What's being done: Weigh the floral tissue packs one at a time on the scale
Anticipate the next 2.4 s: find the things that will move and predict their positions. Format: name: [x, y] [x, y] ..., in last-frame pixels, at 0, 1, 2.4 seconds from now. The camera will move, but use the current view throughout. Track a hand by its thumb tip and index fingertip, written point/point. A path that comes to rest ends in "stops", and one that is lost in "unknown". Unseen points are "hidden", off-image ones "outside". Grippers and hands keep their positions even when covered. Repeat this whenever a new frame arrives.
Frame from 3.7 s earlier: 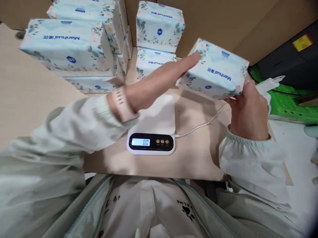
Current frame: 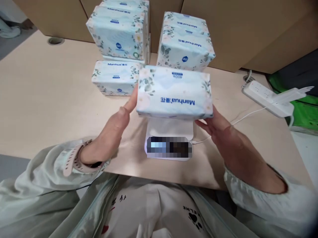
floral tissue pack: [174, 93] [175, 107] [175, 107]
right hand: [225, 125]/[202, 97] [221, 125]/[209, 116] [223, 125]/[210, 121]

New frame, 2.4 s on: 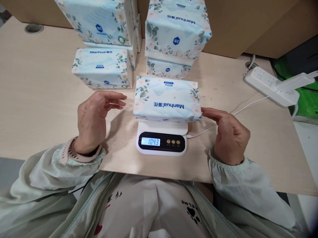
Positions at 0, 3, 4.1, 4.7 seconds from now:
floral tissue pack: [102, 67] [114, 52] [170, 95] [170, 95]
left hand: [101, 90]/[120, 98] [37, 61]/[91, 66] [101, 86]/[123, 93] [104, 87]/[121, 96]
right hand: [219, 117]/[205, 114] [148, 79]/[131, 61] [209, 115]/[206, 108] [209, 116]/[202, 113]

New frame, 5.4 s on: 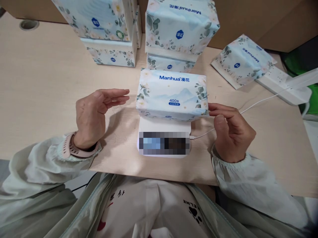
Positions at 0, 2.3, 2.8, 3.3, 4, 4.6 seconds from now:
floral tissue pack: [95, 16] [95, 16] [90, 1] [158, 61] [244, 5] [244, 5]
right hand: [215, 116]/[205, 114] [165, 28]/[151, 32] [102, 23]/[127, 6] [181, 142]/[206, 62] [217, 127]/[226, 105] [216, 128]/[216, 110]

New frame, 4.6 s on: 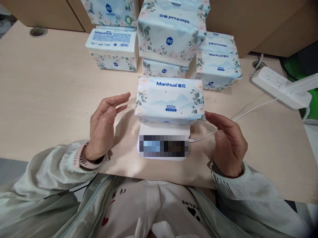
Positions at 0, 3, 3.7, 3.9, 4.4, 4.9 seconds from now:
floral tissue pack, barcode side up: [113, 48] [142, 83] [168, 101] stops
left hand: [116, 106]/[124, 97] [114, 142]/[109, 90] [113, 105]/[120, 88] [116, 107]/[123, 91] [112, 106]/[125, 92] [114, 104]/[126, 96]
right hand: [214, 132]/[213, 114] [185, 155]/[187, 98] [210, 132]/[224, 110] [209, 135]/[208, 123] [202, 134]/[202, 123] [208, 128]/[202, 126]

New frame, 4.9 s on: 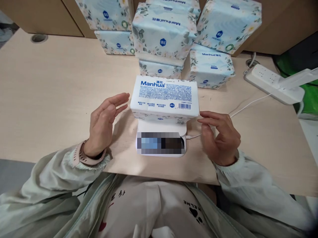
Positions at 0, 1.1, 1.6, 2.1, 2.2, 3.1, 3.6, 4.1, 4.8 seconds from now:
floral tissue pack, barcode side up: [164, 99] [164, 99] [240, 58] [233, 39] [225, 40] [229, 39] stops
floral tissue pack: [105, 13] [105, 13] [105, 13] [105, 13] [105, 13] [105, 13] outside [98, 12] [155, 81]
right hand: [204, 124]/[197, 121] [190, 127]/[193, 111] [230, 91]/[268, 56] [225, 60]/[243, 42] [222, 58]/[243, 38] [147, 104]/[140, 77] outside outside/[126, 16] [175, 134]/[184, 91]

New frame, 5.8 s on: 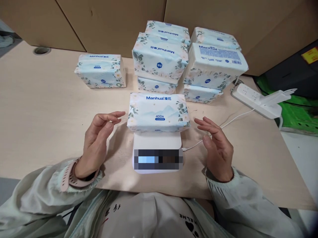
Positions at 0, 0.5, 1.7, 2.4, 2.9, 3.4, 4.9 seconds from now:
floral tissue pack: [158, 112] [158, 112] [158, 112] [80, 100] stops
floral tissue pack: [101, 71] [101, 71] [101, 71] [101, 71] [96, 69] [132, 97] [158, 122]
left hand: [114, 120]/[117, 122] [113, 117]/[110, 123] [123, 124]/[124, 109] [53, 100]/[78, 100] [53, 39]/[88, 69] [60, 95]/[97, 100] [107, 116]/[132, 109]
right hand: [201, 135]/[197, 128] [202, 136]/[196, 132] [191, 138]/[189, 124] unknown

